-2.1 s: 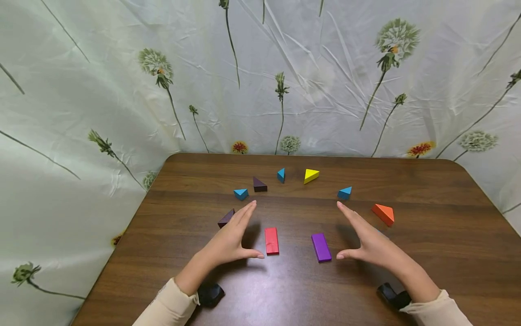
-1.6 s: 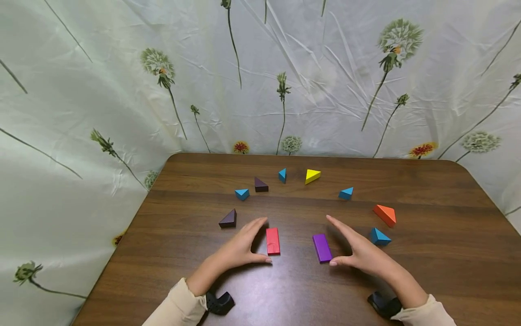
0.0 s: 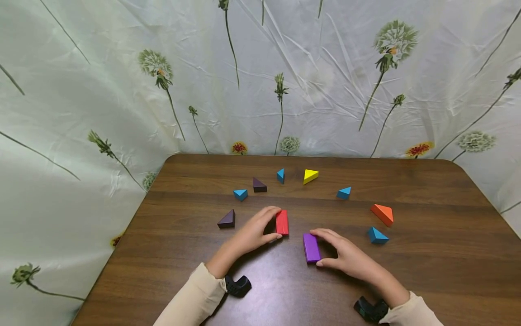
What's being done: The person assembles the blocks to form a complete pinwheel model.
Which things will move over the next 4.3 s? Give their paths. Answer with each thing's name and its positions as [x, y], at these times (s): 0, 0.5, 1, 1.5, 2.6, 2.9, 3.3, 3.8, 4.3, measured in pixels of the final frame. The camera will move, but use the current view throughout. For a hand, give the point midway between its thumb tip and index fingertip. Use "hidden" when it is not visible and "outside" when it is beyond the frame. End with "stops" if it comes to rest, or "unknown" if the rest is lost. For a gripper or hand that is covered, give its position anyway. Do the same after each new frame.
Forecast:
red rectangular block: [282, 223] [290, 225] [292, 226] [297, 225] stops
purple rectangular block: [312, 248] [305, 253] [303, 253] stops
left hand: [280, 223] [288, 226] [288, 224] [294, 224] [295, 236] stops
right hand: [311, 248] [304, 255] [303, 253] [301, 251] [300, 250] unknown

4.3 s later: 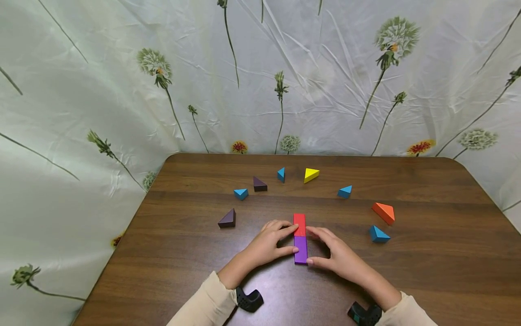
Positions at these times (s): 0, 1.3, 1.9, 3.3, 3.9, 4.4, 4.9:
blue triangular block: [379, 234] [379, 234] [378, 233] [342, 204] [322, 197] [310, 200] [307, 203]
right hand: [304, 245] [370, 231] [373, 233] [338, 205] [316, 197] [304, 200] [301, 203]

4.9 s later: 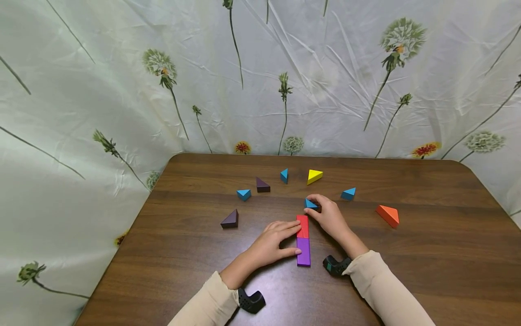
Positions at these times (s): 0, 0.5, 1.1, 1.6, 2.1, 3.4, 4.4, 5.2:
blue triangular block: [310, 205] [308, 205] [305, 206] [301, 207] stops
right hand: [304, 204] [309, 204] [304, 206] [300, 207] [299, 209] [321, 196] [381, 205] [390, 212]

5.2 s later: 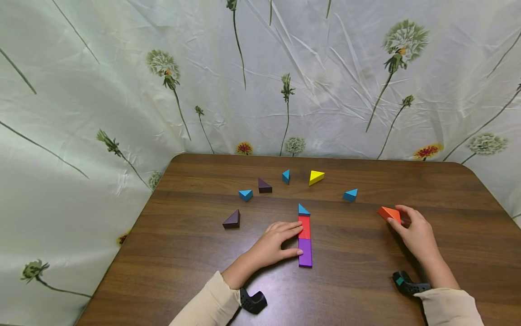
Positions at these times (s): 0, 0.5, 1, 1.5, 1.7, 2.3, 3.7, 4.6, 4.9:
orange triangular block: [392, 215] [391, 212] [381, 202] [353, 197] [343, 199] [327, 203] [314, 209] stops
right hand: [392, 214] [393, 212] [380, 203] [353, 198] [342, 200] [325, 203] [316, 209] [311, 208] [311, 209]

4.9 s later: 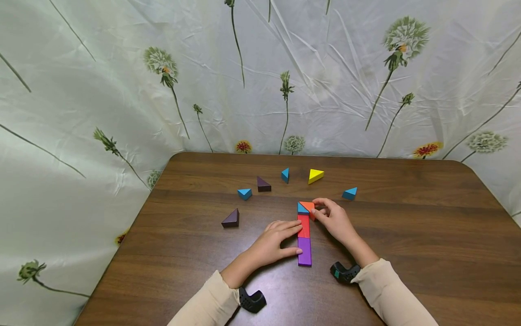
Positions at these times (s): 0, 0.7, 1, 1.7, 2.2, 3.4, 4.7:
blue triangular block: [350, 193] [350, 193] [350, 193] [350, 193] [350, 193] [321, 187] [310, 195]
right hand: [310, 208] [323, 194] [338, 189] [352, 190] [352, 191] [321, 186] [310, 191]

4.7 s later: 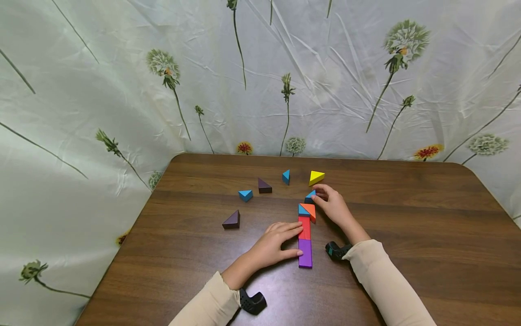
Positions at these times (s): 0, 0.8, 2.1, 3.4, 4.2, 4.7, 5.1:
right hand: [311, 192] [306, 195] [304, 198] [311, 177] stops

